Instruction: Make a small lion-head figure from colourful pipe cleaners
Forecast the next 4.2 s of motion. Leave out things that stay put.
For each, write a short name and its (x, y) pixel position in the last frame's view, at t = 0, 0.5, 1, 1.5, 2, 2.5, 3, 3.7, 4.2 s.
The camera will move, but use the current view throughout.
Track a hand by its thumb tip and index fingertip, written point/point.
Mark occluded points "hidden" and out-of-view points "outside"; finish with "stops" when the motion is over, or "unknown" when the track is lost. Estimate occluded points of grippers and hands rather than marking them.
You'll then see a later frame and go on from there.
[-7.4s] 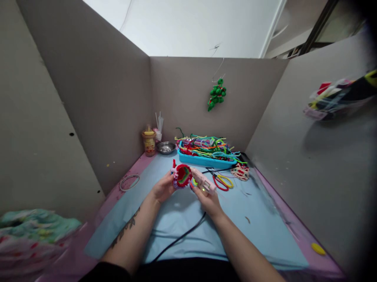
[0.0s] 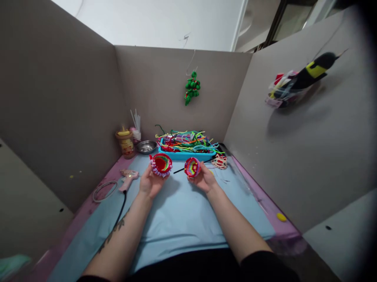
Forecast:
red pipe-cleaner lion head with lilac trim: (161, 164) (164, 166) (158, 164) (151, 166) (152, 165) (160, 166) (169, 169) stops
rainbow striped pipe-cleaner dome: (192, 168) (192, 166) (186, 173) (171, 183) (170, 183) (177, 180) (182, 174) stops
left hand: (154, 163)/(160, 159) (157, 164)/(161, 160) (143, 165)/(157, 158) (134, 167)/(149, 157) (135, 167)/(151, 157) (145, 166)/(159, 160) (169, 172)/(167, 161) (172, 173)/(169, 161) (171, 174)/(169, 162)
right hand: (199, 160)/(192, 163) (196, 164)/(195, 161) (182, 181)/(190, 163) (178, 190)/(168, 189) (173, 191)/(170, 184) (172, 189)/(178, 170) (179, 182)/(184, 163) stops

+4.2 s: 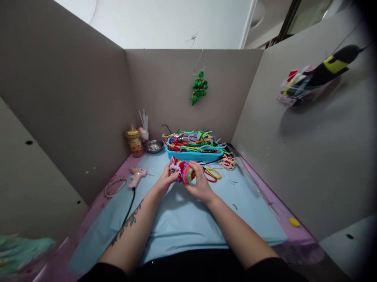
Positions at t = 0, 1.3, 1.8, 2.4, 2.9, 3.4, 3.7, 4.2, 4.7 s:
right hand: (184, 182)/(188, 164) (186, 179)/(187, 163) (187, 177)/(187, 163) (192, 168)/(196, 157) (186, 176)/(193, 158) (188, 176)/(190, 160) (188, 177)/(190, 161) stops

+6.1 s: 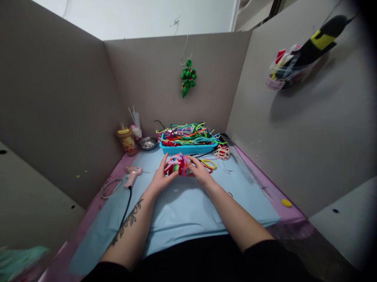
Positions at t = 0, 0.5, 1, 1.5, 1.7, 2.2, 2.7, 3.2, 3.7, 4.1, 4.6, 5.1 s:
left hand: (177, 172)/(168, 153) (176, 167)/(171, 156) (176, 169)/(173, 161) (176, 173)/(174, 163) (176, 173)/(174, 163) (176, 173)/(175, 163) (179, 172)/(171, 157) (178, 170)/(172, 158) (178, 170)/(174, 159) (178, 170)/(174, 159) (178, 168)/(169, 160) (179, 171)/(169, 161)
right hand: (186, 162)/(184, 156) (182, 168)/(184, 157) (182, 169)/(183, 161) (183, 172)/(182, 162) (182, 172)/(183, 163) (182, 173)/(183, 163) (187, 160)/(187, 160) (183, 169)/(183, 156) (183, 171)/(183, 160) (183, 167)/(184, 161) (183, 168)/(185, 159) (182, 170)/(184, 157)

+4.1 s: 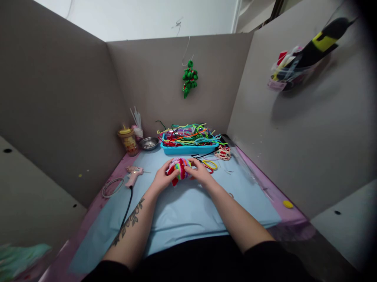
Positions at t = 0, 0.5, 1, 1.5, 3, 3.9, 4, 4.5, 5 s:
right hand: (184, 167)/(185, 161) (184, 168)/(186, 159) (183, 170)/(185, 157) (185, 171)/(184, 157) (183, 169)/(185, 159) (183, 170)/(185, 160) (183, 169)/(185, 160) (184, 173)/(184, 158) (184, 175)/(183, 160)

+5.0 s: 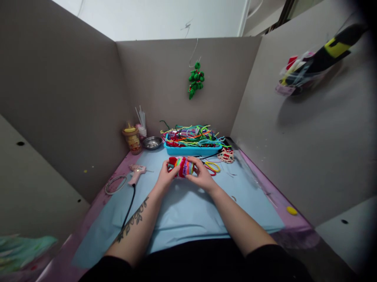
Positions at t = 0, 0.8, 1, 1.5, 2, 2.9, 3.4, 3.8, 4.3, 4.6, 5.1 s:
left hand: (180, 165)/(175, 161) (181, 167)/(175, 157) (182, 167)/(176, 159) (183, 169)/(175, 162) (181, 167)/(175, 162) (185, 172)/(174, 158) (184, 169)/(174, 158) (184, 168)/(178, 162) (185, 171)/(179, 161) (187, 172)/(180, 161) (180, 165)/(172, 157)
right hand: (187, 176)/(187, 160) (189, 166)/(190, 160) (187, 168)/(190, 160) (186, 170)/(189, 161) (186, 170)/(190, 160) (192, 162)/(191, 165) (188, 167)/(191, 157) stops

